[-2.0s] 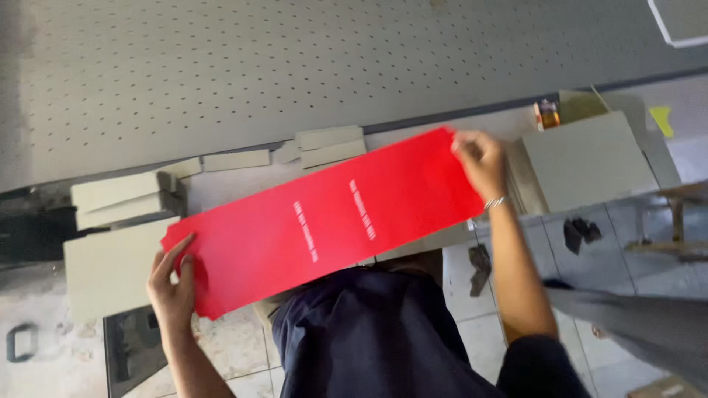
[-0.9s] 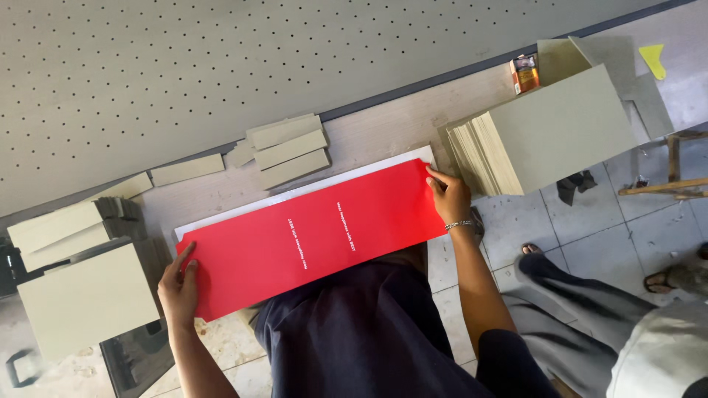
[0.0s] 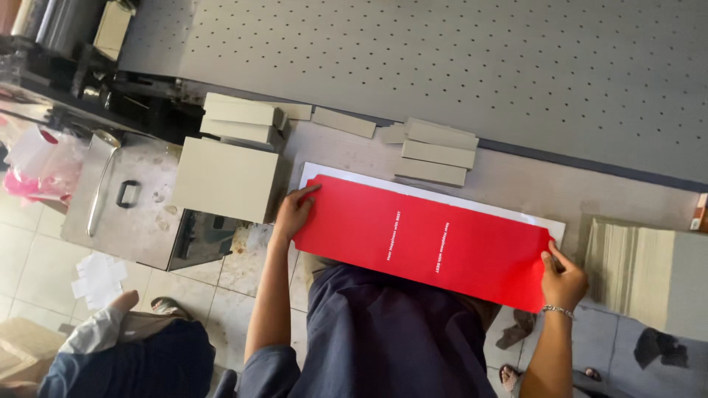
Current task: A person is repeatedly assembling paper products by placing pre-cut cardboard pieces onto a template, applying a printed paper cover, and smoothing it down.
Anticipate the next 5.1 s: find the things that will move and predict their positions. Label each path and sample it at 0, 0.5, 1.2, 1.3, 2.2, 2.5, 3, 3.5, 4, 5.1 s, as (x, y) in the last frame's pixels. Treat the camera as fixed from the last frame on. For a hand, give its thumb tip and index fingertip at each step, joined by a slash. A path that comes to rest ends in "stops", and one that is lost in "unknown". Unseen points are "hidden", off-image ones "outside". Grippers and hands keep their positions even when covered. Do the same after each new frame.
red printed paper cover: (420, 241) (403, 243) (400, 245) (401, 246) (506, 218) (533, 211) (536, 218) (455, 245) (448, 255) (470, 220)
left hand: (309, 199)/(320, 185) (307, 200)/(318, 180) (310, 200)/(317, 181) (310, 207)/(317, 176) (360, 192)/(345, 163) (361, 191)/(346, 163) (359, 192)/(344, 164) (405, 223)/(403, 209) (374, 219)/(375, 194) (303, 171)/(304, 161)
right hand: (545, 253)/(551, 244) (544, 253)/(551, 243) (541, 253)/(547, 245) (542, 252)/(548, 247) (382, 222)/(393, 194) (486, 218)/(521, 194) (489, 227)/(531, 212) (488, 222)/(517, 205) (419, 226)/(442, 208) (583, 227)/(599, 222)

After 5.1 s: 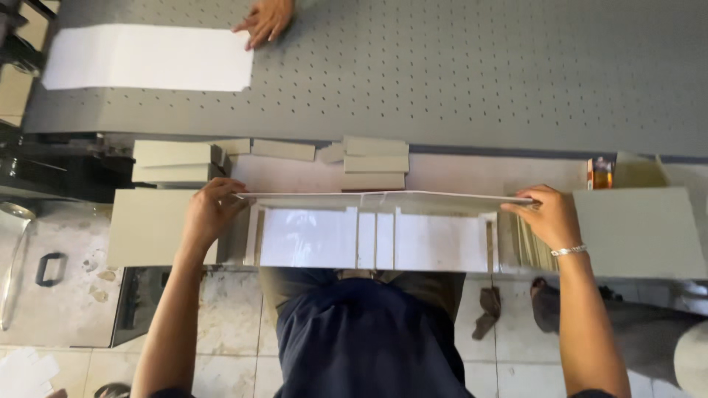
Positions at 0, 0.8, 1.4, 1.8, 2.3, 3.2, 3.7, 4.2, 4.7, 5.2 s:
red printed paper cover: (382, 197) (528, 97) stops
large grey cardboard panel: (636, 232) (636, 232) (636, 232) (636, 232) (625, 242) (441, 253) (444, 252) (441, 251) (438, 243) (443, 250)
large grey cardboard panel: (155, 227) (155, 227) (155, 227) (155, 227) (155, 227) (155, 227) (155, 227) (155, 227) (155, 227) (258, 223)
left hand: (248, 204)/(247, 194) (336, 149)/(320, 127) (315, 244)/(310, 227) (316, 247)/(312, 229) (316, 247)/(312, 229) (314, 243)/(312, 228) (316, 246)/(314, 231) (308, 245)/(309, 229) (196, 281)/(189, 245) (269, 266)/(291, 241)
right hand: (505, 207)/(516, 200) (465, 149)/(471, 151) (484, 257)/(484, 247) (562, 292)/(624, 239) (618, 291)/(594, 262) (429, 279)/(409, 261) (431, 275)/(410, 258) (428, 282)/(407, 258) (419, 282)/(401, 254) (414, 285)/(408, 257)

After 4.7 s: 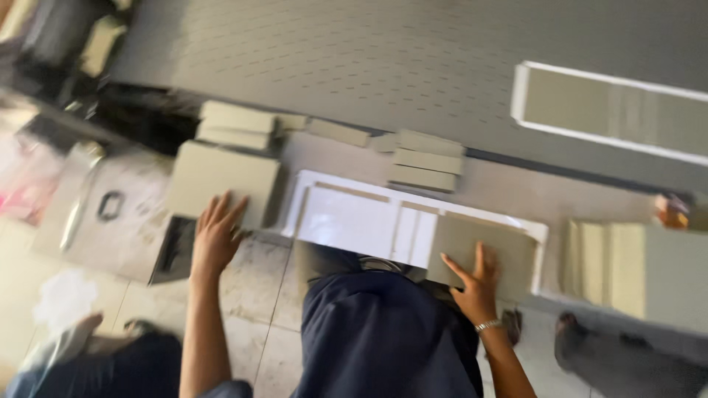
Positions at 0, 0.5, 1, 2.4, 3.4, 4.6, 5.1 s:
large grey cardboard panel: (223, 185) (313, 193) (350, 227) stops
narrow grey cardboard strip: hidden hidden (429, 181) (428, 181) (413, 235) (410, 241) (410, 241)
narrow grey cardboard strip: hidden hidden (439, 147) (467, 149) (431, 242) stops
left hand: (246, 234)/(247, 198) (315, 235)/(342, 216) (368, 267)/(376, 255) (404, 185)/(415, 165) (413, 270)/(418, 240) (412, 251)/(419, 224) (411, 245)/(420, 225)
right hand: (453, 288)/(442, 255) (448, 290)/(448, 260) (443, 290)/(447, 258) (473, 180)/(481, 159) (421, 268)/(434, 248) (422, 248)/(436, 219) (422, 247)/(435, 219)

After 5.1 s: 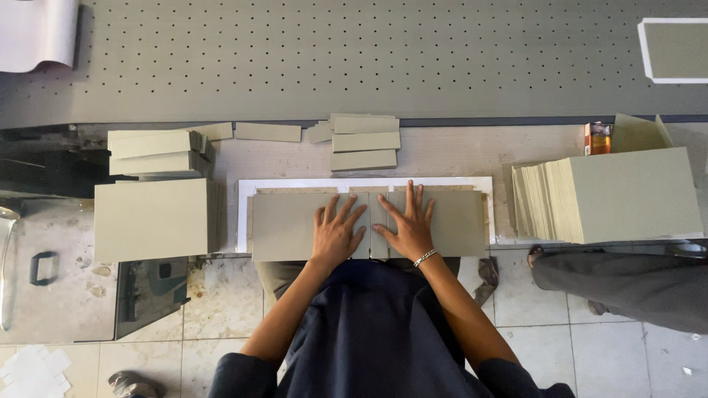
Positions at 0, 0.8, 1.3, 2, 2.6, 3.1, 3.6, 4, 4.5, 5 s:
red printed paper cover: (35, 33) (35, 33) (35, 33) (35, 33) (35, 33) (35, 33) (35, 33) outside outside (403, 142)
left hand: (363, 229)/(365, 207) (360, 228)/(364, 207) (360, 230)/(364, 208) (363, 229)/(364, 194) (309, 195)/(278, 171) (313, 192)/(280, 170) (309, 193)/(275, 170) (307, 192)/(276, 170) (294, 145)/(234, 132) (230, 192)/(203, 183)
right hand: (374, 228)/(379, 196) (374, 228)/(379, 197) (373, 229)/(380, 198) (374, 225)/(395, 185) (419, 194)/(460, 162) (269, 118)/(273, 94) (209, 75)/(228, 51) (256, 3)/outside outside unknown

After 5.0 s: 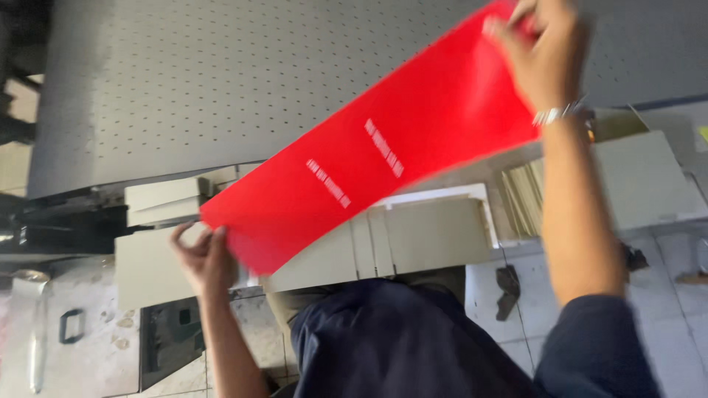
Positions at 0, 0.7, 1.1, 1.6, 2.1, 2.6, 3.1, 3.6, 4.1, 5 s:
red printed paper cover: (371, 160) (373, 243) (376, 243) (375, 243) (365, 246) (362, 248) (362, 248) (362, 243) (368, 238) (368, 243)
left hand: (223, 229)/(197, 224) (241, 248)/(245, 234) (244, 250)/(248, 236) (245, 254)/(249, 239) (256, 254)/(258, 236) (257, 250)/(260, 234) (258, 250)/(259, 234) (329, 238)/(309, 217) (294, 235)/(269, 215) (306, 239)/(286, 217)

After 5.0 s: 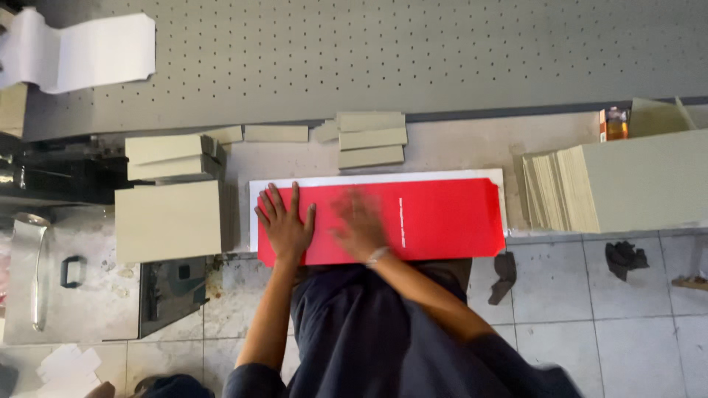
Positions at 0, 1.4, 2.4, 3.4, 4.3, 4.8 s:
red printed paper cover: (379, 223) (374, 123) (448, 23) stops
large grey cardboard panel: hidden (465, 117) (524, 4) (524, 4) (524, 4) hidden
large grey cardboard panel: hidden (283, 133) (396, 35) stops
narrow grey cardboard strip: hidden (361, 124) (451, 24) stops
narrow grey cardboard strip: hidden (385, 122) (470, 16) (470, 16) (470, 16) hidden
large grey cardboard panel: (647, 181) (647, 181) (647, 181) (454, 224) (456, 217) (454, 213)
large grey cardboard panel: (168, 221) (168, 221) (168, 221) (168, 221) (168, 221) (177, 236)
left hand: (313, 211)/(295, 187) (236, 126)/(228, 121) unknown
right hand: (338, 229)/(343, 199) (512, 105)/(524, 102) (499, 236)/(510, 222) (434, 253)/(420, 239) (430, 252)/(417, 236) (427, 251)/(415, 236)

